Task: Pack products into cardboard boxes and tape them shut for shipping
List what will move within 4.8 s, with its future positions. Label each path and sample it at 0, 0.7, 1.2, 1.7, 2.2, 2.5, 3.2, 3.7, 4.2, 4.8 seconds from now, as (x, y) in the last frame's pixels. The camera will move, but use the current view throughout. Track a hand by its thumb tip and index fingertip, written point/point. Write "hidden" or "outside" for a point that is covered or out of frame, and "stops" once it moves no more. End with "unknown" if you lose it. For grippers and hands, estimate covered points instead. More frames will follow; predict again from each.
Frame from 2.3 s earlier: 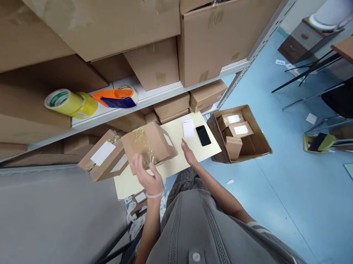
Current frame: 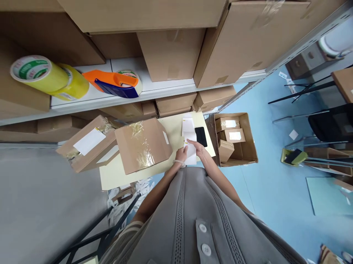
white shipping label: (190, 153) (182, 175) (137, 194) (62, 205) (23, 230) (36, 231) (112, 190) (64, 214) outside outside
white label backing paper: hidden hidden hidden hidden hidden hidden hidden (64, 226) outside outside
strip of white labels: (189, 131) (191, 129) (184, 138) stops
left hand: (188, 146)/(188, 152) (183, 165)/(182, 173) (113, 204)/(124, 207) (4, 245)/(16, 224) outside outside (76, 234)/(88, 227) (2, 261)/(27, 244) outside outside
right hand: (185, 139)/(185, 142) (191, 140)/(190, 141) (163, 175)/(159, 179) (58, 247)/(85, 230) outside/(8, 260) outside (86, 234)/(92, 231) (82, 219)/(89, 219) (9, 249)/(24, 244) outside

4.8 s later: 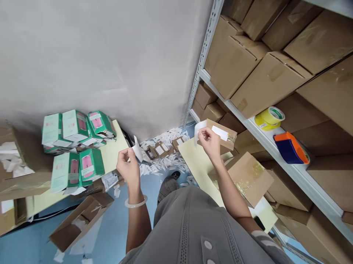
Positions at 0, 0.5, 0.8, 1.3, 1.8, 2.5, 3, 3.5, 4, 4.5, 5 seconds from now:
white shipping label: (137, 150) (148, 145) (147, 147) (149, 148) (166, 149) (230, 150) (266, 174) (259, 180) (255, 180) (252, 179) (251, 179)
white label backing paper: (199, 131) (178, 132) (173, 140) (179, 149) hidden hidden hidden hidden hidden hidden hidden
left hand: (130, 151)/(132, 152) (139, 147)/(140, 148) (138, 148)/(139, 149) (141, 149)/(142, 150) (164, 145)/(165, 148) (232, 167)/(229, 165) (262, 190)/(260, 187) (258, 190)/(258, 187) (254, 194)/(255, 189) (242, 183)/(253, 174) (239, 187)/(250, 163)
right hand: (201, 134)/(200, 137) (183, 136)/(181, 137) (179, 141)/(177, 141) (182, 145)/(179, 138) (195, 148)/(191, 145) (236, 165)/(227, 161) (271, 192)/(258, 187) (263, 191)/(257, 192) (259, 196)/(251, 195) (248, 193)/(259, 184) (249, 194)/(262, 178)

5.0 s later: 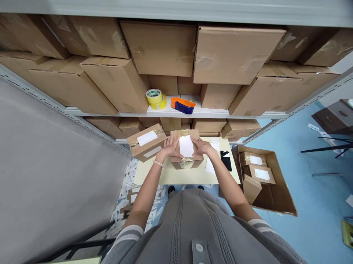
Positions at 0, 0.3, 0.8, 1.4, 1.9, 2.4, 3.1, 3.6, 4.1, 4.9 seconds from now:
taped brown cardboard box: (186, 147) (186, 148) (185, 147) (185, 148) (170, 156) (164, 156) (164, 156) (160, 153) (160, 149) (160, 149)
white shipping label: (186, 146) (187, 146) (186, 146) (187, 147) (169, 155) (160, 155) (159, 154) (152, 149) (151, 145) (151, 145)
left hand: (185, 160)/(179, 136) (185, 159)/(179, 136) (184, 158)/(178, 136) (182, 154)/(173, 143) (161, 153)/(156, 146) (152, 148)/(150, 144) (141, 156)/(145, 153) (134, 148)/(137, 145) (128, 175)/(131, 172) outside
right hand: (193, 157)/(191, 137) (193, 156)/(191, 137) (193, 156)/(194, 136) (196, 156)/(200, 151) (172, 172)/(179, 165) (160, 174)/(166, 165) (162, 171)/(168, 163) (147, 168)/(153, 166) (148, 167)/(152, 168) (143, 195)/(143, 200)

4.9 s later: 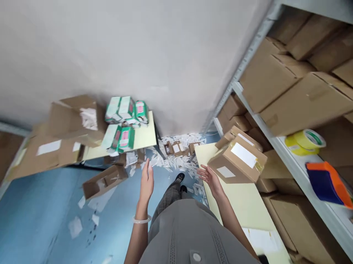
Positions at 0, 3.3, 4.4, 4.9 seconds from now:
green and pink product carton: hidden (130, 157) (232, 212) (236, 217)
left hand: (150, 167)/(149, 159) (117, 168)/(130, 158) (228, 215)/(228, 210) (228, 218)/(237, 211)

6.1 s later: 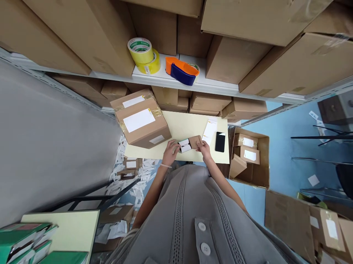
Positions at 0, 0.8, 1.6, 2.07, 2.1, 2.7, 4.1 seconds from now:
left hand: (178, 148)/(180, 147) (177, 149)/(184, 149) (182, 150)/(183, 149) (182, 151)/(183, 143) (183, 151)/(183, 142) (185, 152)/(182, 140) (142, 141)/(134, 133)
right hand: (197, 141)/(197, 142) (194, 145)/(189, 145) (190, 152)/(189, 145) (191, 150)/(189, 143) (191, 150)/(189, 143) (190, 151)/(184, 138) (183, 136)/(188, 120)

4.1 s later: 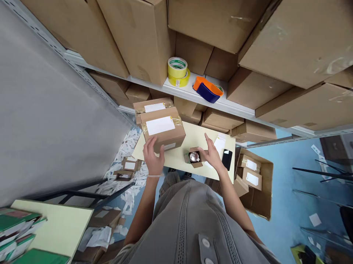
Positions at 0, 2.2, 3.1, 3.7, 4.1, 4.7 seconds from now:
taped brown cardboard box: (163, 130) (307, 224) (278, 209) (274, 205) (278, 205) (259, 190)
white shipping label: (160, 125) (291, 215) (288, 223) (282, 221) (274, 216) hidden
left hand: (163, 146)/(156, 137) (303, 214)/(287, 196) (264, 216)/(254, 204) (280, 218)/(263, 204) (272, 214)/(259, 202) (250, 205)/(240, 200)
right hand: (199, 148)/(205, 133) (352, 249)/(342, 234) (294, 219)/(295, 219) (292, 214)/(286, 216) (288, 213)/(289, 217) (263, 203)/(263, 203)

